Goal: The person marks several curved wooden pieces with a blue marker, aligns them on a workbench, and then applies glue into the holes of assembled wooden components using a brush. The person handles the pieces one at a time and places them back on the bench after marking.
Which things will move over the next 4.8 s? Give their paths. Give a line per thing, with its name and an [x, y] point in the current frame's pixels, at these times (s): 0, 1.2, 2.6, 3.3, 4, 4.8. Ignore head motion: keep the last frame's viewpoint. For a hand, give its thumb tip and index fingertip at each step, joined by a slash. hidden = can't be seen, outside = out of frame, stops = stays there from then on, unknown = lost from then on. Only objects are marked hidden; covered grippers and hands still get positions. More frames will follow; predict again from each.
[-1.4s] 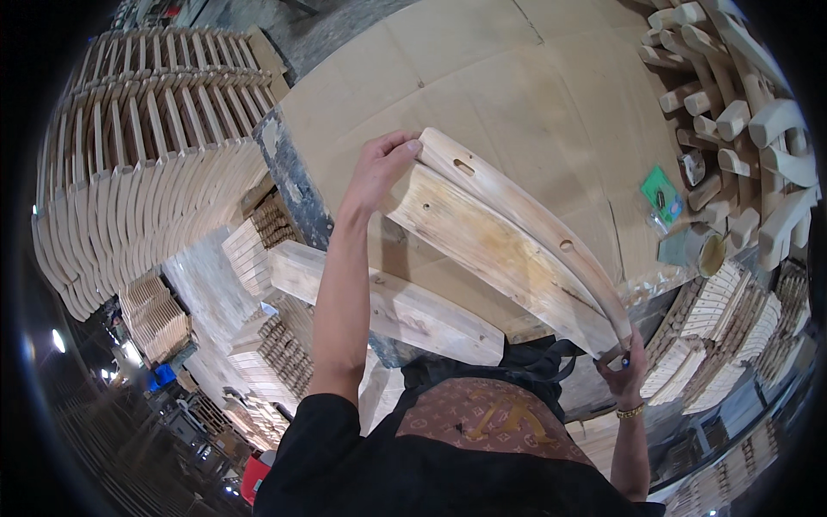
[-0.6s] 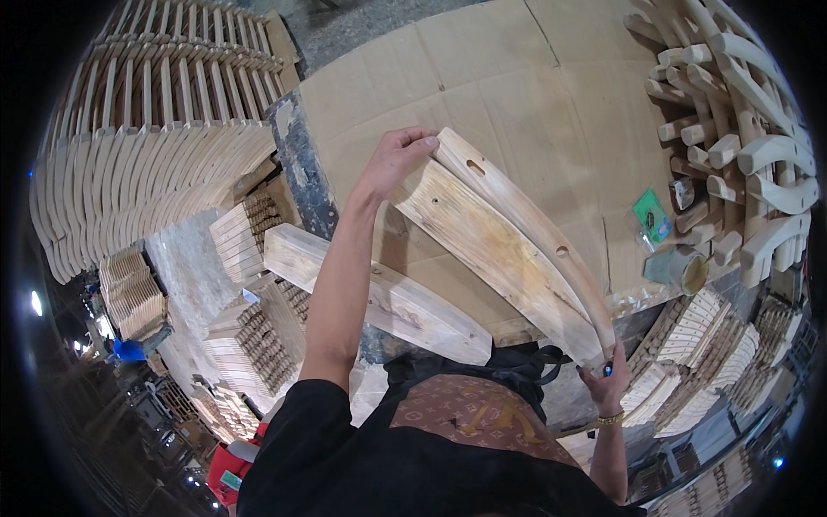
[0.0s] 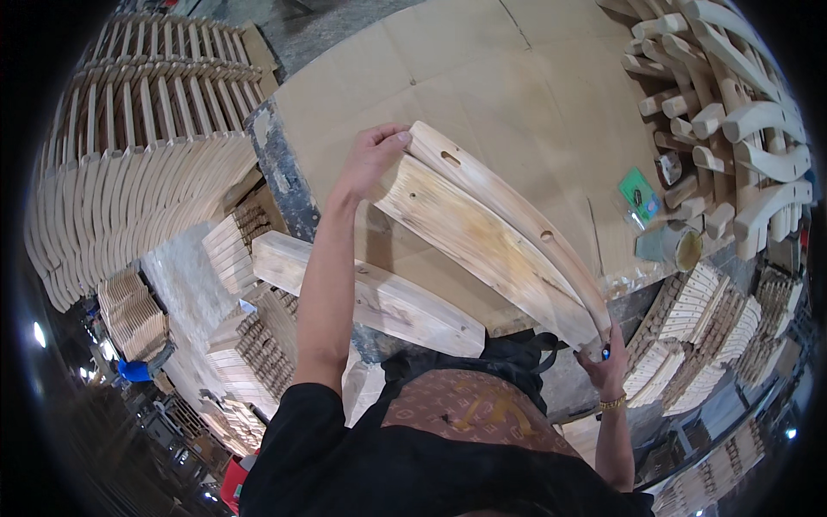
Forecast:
wide yellowish wooden plank: [481, 246] [484, 252] [483, 226] [454, 232] [439, 238] [430, 221]
wide pale wooden plank with dark grain: [372, 297] [372, 297] [361, 292] [395, 258] [383, 265] [381, 256]
narrow curved wooden rail with slots: [525, 217] [523, 220] [530, 159] stops
blue marker: [605, 353] [603, 354] [559, 283] [523, 288] [477, 284] [468, 283]
left hand: [407, 134]/[416, 134] [399, 134]/[408, 131] [360, 276]/[325, 267] [429, 277]/[391, 241] [455, 344]/[407, 306] [451, 343]/[402, 304]
right hand: [578, 354]/[608, 314] [573, 354]/[607, 317] [538, 299]/[566, 252] [492, 301]/[516, 244] [458, 299]/[477, 237] [454, 295]/[472, 233]

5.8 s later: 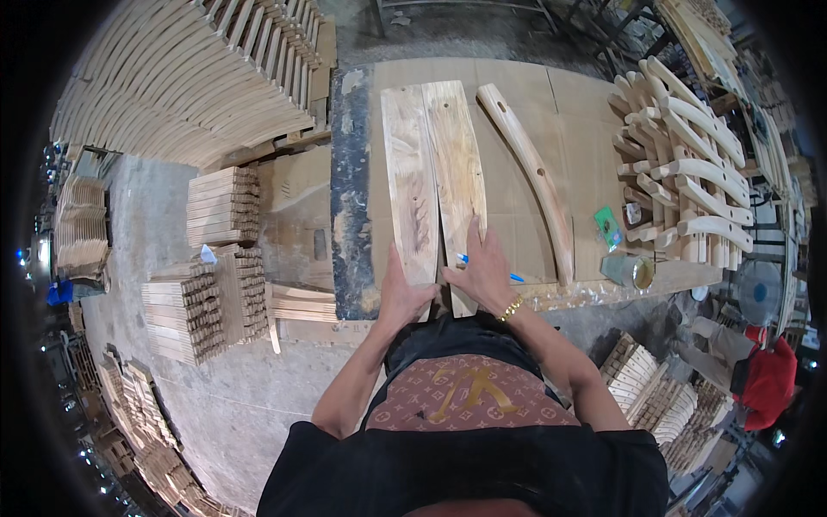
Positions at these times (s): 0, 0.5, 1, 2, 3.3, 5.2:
wide yellowish wooden plank: [460, 187] [459, 189] [458, 192] [463, 192] [422, 190] [417, 194]
wide pale wooden plank with dark grain: [412, 187] [408, 188] [411, 194] [420, 195] [515, 207] [461, 185]
blue marker: [465, 258] [480, 156] [480, 154] [513, 202] [533, 193] [482, 154]
left hand: [435, 284]/[403, 239] [404, 154]/[390, 134] [406, 156]/[391, 132] [434, 228]/[396, 191] [448, 211]/[403, 167] [437, 221]/[393, 176]
right hand: [447, 272]/[478, 217] [458, 163]/[463, 145] [457, 162]/[462, 141] [489, 205]/[507, 185] [509, 190]/[507, 173] [456, 162]/[466, 127]

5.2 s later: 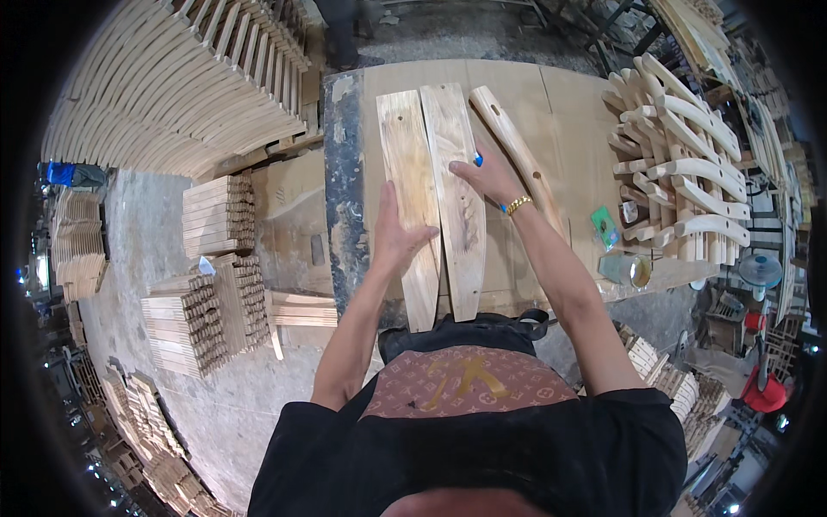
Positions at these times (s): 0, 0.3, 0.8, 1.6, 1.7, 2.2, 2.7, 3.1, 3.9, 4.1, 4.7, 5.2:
wide yellowish wooden plank: [415, 203] [413, 203] [409, 201] [416, 209] [416, 209] [413, 206] [414, 203] [415, 205] [416, 208] [418, 208] [417, 207] [397, 210]
wide pale wooden plank with dark grain: [459, 198] [457, 201] [455, 211] [458, 221] stops
narrow curved wooden rail with slots: [536, 177] [536, 177] [536, 177] [536, 177] [542, 182] [535, 178] [528, 176] [475, 192] [456, 203] [453, 201] [486, 201] [437, 209]
blue marker: [478, 159] [482, 157] [479, 159] [519, 211] [555, 199] [546, 197] [545, 187] [489, 208] [472, 222] [469, 220] [502, 214] [455, 219]
left hand: [435, 230]/[389, 185] [430, 215]/[386, 179] [419, 201]/[394, 169] [393, 264]/[388, 242] [394, 270]/[389, 249] [444, 312]/[400, 265] [438, 304]/[398, 264] [425, 280]/[396, 244] [436, 292]/[418, 254] [438, 292]/[418, 254] [443, 272]/[399, 226] [414, 269]/[378, 224]
right hand: [452, 168]/[461, 132] [459, 165]/[464, 133] [457, 168]/[456, 146] [497, 215]/[501, 211] [529, 202]/[538, 193] [534, 203]/[548, 188] [524, 199]/[543, 193] [466, 217]/[490, 210] [448, 224]/[476, 198] [447, 221]/[474, 196] [475, 216]/[492, 209] [437, 218]/[456, 186]

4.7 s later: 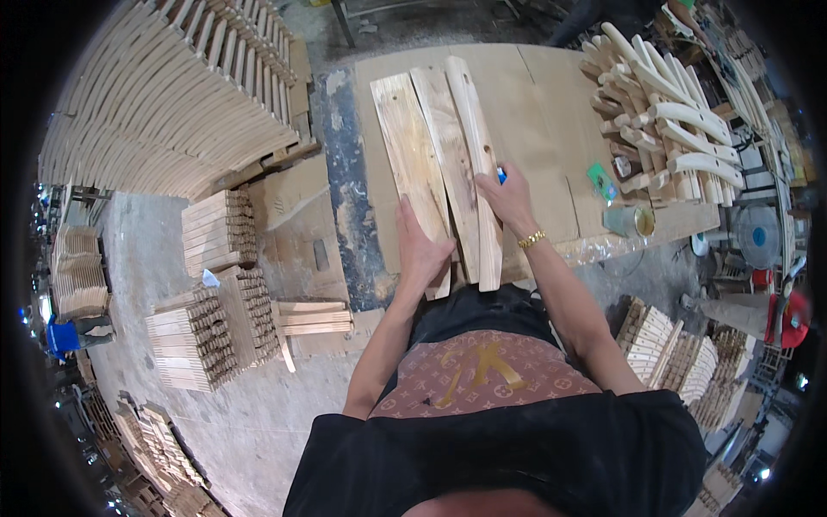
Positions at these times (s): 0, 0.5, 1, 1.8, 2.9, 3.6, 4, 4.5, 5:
wide yellowish wooden plank: [419, 178] [400, 180] [395, 139] outside hidden hidden hidden hidden hidden
narrow curved wooden rail with slots: [485, 162] [439, 175] [448, 145] outside hidden hidden hidden hidden hidden
blue marker: [501, 176] [457, 185] [477, 172] [541, 26] hidden hidden hidden hidden hidden
left hand: [451, 240]/[403, 198] [423, 233]/[382, 198] [418, 213]/[392, 168] [403, 119]/[321, 21] unknown
right hand: [476, 179]/[492, 174] [440, 184]/[454, 156] [452, 172]/[465, 131] [488, 15]/outside unknown

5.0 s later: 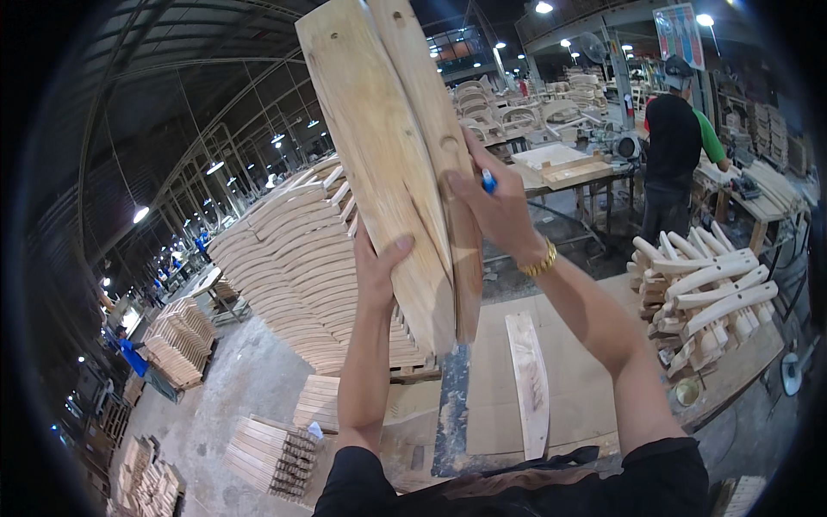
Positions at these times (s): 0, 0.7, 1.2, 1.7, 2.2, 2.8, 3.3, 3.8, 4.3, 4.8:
wide yellowish wooden plank: [392, 187] [397, 216] [381, 227] [369, 224] [375, 211] [402, 218] [422, 233] [430, 251] [424, 255] [434, 281]
narrow curved wooden rail with slots: [447, 153] [474, 209] [455, 216] [446, 218] [442, 202] [474, 203] [483, 231] [487, 249] [485, 263] [494, 282]
blue marker: [488, 181] [514, 256] [501, 260] [489, 257] [477, 199] [504, 206] [515, 263] [519, 283] [513, 312] [517, 323]
left hand: [411, 237]/[390, 198] [437, 305]/[402, 253] [418, 306]/[401, 258] [407, 302]/[402, 254] [392, 282]/[378, 238] [429, 286]/[399, 244] [449, 325]/[425, 284] [456, 339]/[432, 297] [446, 347]/[440, 307] [461, 351]/[447, 312]
right hand: [449, 174]/[462, 128] [477, 251]/[498, 188] [457, 261]/[495, 188] [448, 264]/[492, 188] [441, 247]/[461, 198] [467, 242]/[468, 209] [480, 293]/[481, 227] [484, 311]/[486, 258] [480, 319]/[500, 256] [491, 337]/[494, 284]

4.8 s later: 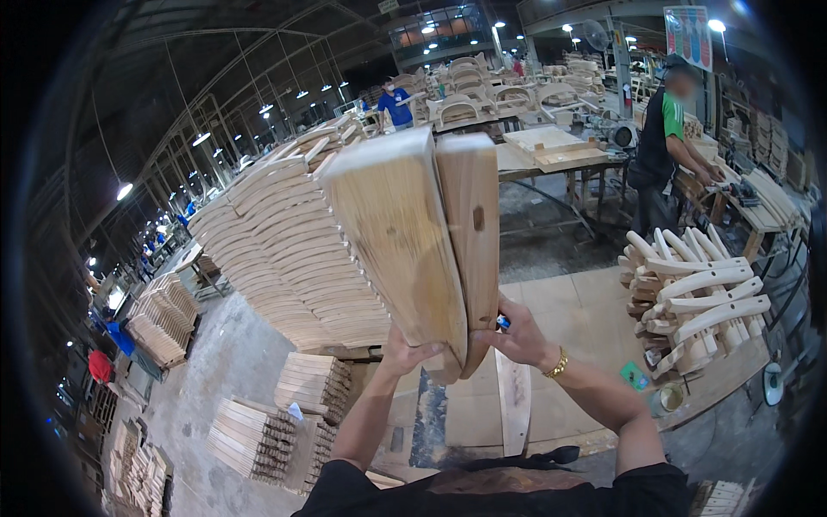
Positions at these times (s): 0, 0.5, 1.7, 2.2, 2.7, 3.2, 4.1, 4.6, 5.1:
wide yellowish wooden plank: [416, 271] [436, 381] [442, 403] [440, 403] [404, 305] [430, 322] [444, 335] [467, 375] [471, 385]
narrow curved wooden rail with slots: [481, 278] [533, 360] [498, 386] [497, 384] [466, 294] [477, 322] [486, 337] [506, 363] [554, 357]
blue marker: [503, 323] hidden [496, 323] [495, 322] [497, 325] [498, 336] [505, 348] [522, 366] [569, 358]
left hand: [442, 348]/[429, 305] [440, 352]/[431, 332] [448, 352]/[423, 337] [440, 344]/[420, 323] [449, 363]/[439, 334] [450, 369]/[431, 330] [455, 375]/[440, 343] [466, 382]/[462, 368] [466, 383]/[465, 387]
right hand: [475, 337]/[480, 280] [482, 354]/[475, 320] [475, 323]/[466, 315] [474, 320]/[463, 312] [476, 348]/[472, 319] [476, 360]/[472, 334] [482, 367]/[483, 349] [501, 374]/[508, 346] [550, 357]/[550, 355]

